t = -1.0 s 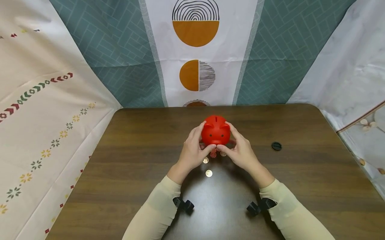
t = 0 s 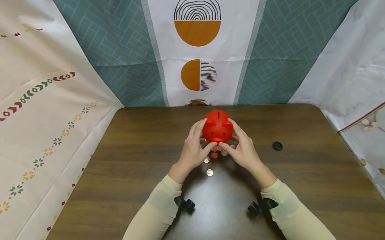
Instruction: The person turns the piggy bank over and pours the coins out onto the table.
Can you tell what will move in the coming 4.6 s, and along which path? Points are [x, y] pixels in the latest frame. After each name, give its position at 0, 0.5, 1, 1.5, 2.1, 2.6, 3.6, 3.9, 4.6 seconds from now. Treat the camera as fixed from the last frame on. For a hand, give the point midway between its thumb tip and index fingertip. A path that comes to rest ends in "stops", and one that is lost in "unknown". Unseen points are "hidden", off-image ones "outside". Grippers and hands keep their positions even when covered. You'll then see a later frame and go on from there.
red piggy bank: [217, 127] [217, 129] [211, 130] [198, 132] [183, 134] [173, 137] [169, 141] [169, 140] [165, 141]
left hand: [211, 132] [210, 132] [204, 134] [190, 136] [175, 138] [166, 142] [161, 145] [160, 145] [157, 146]
right hand: [222, 132] [221, 133] [216, 136] [203, 136] [186, 137] [177, 141] [171, 143] [170, 143] [167, 144]

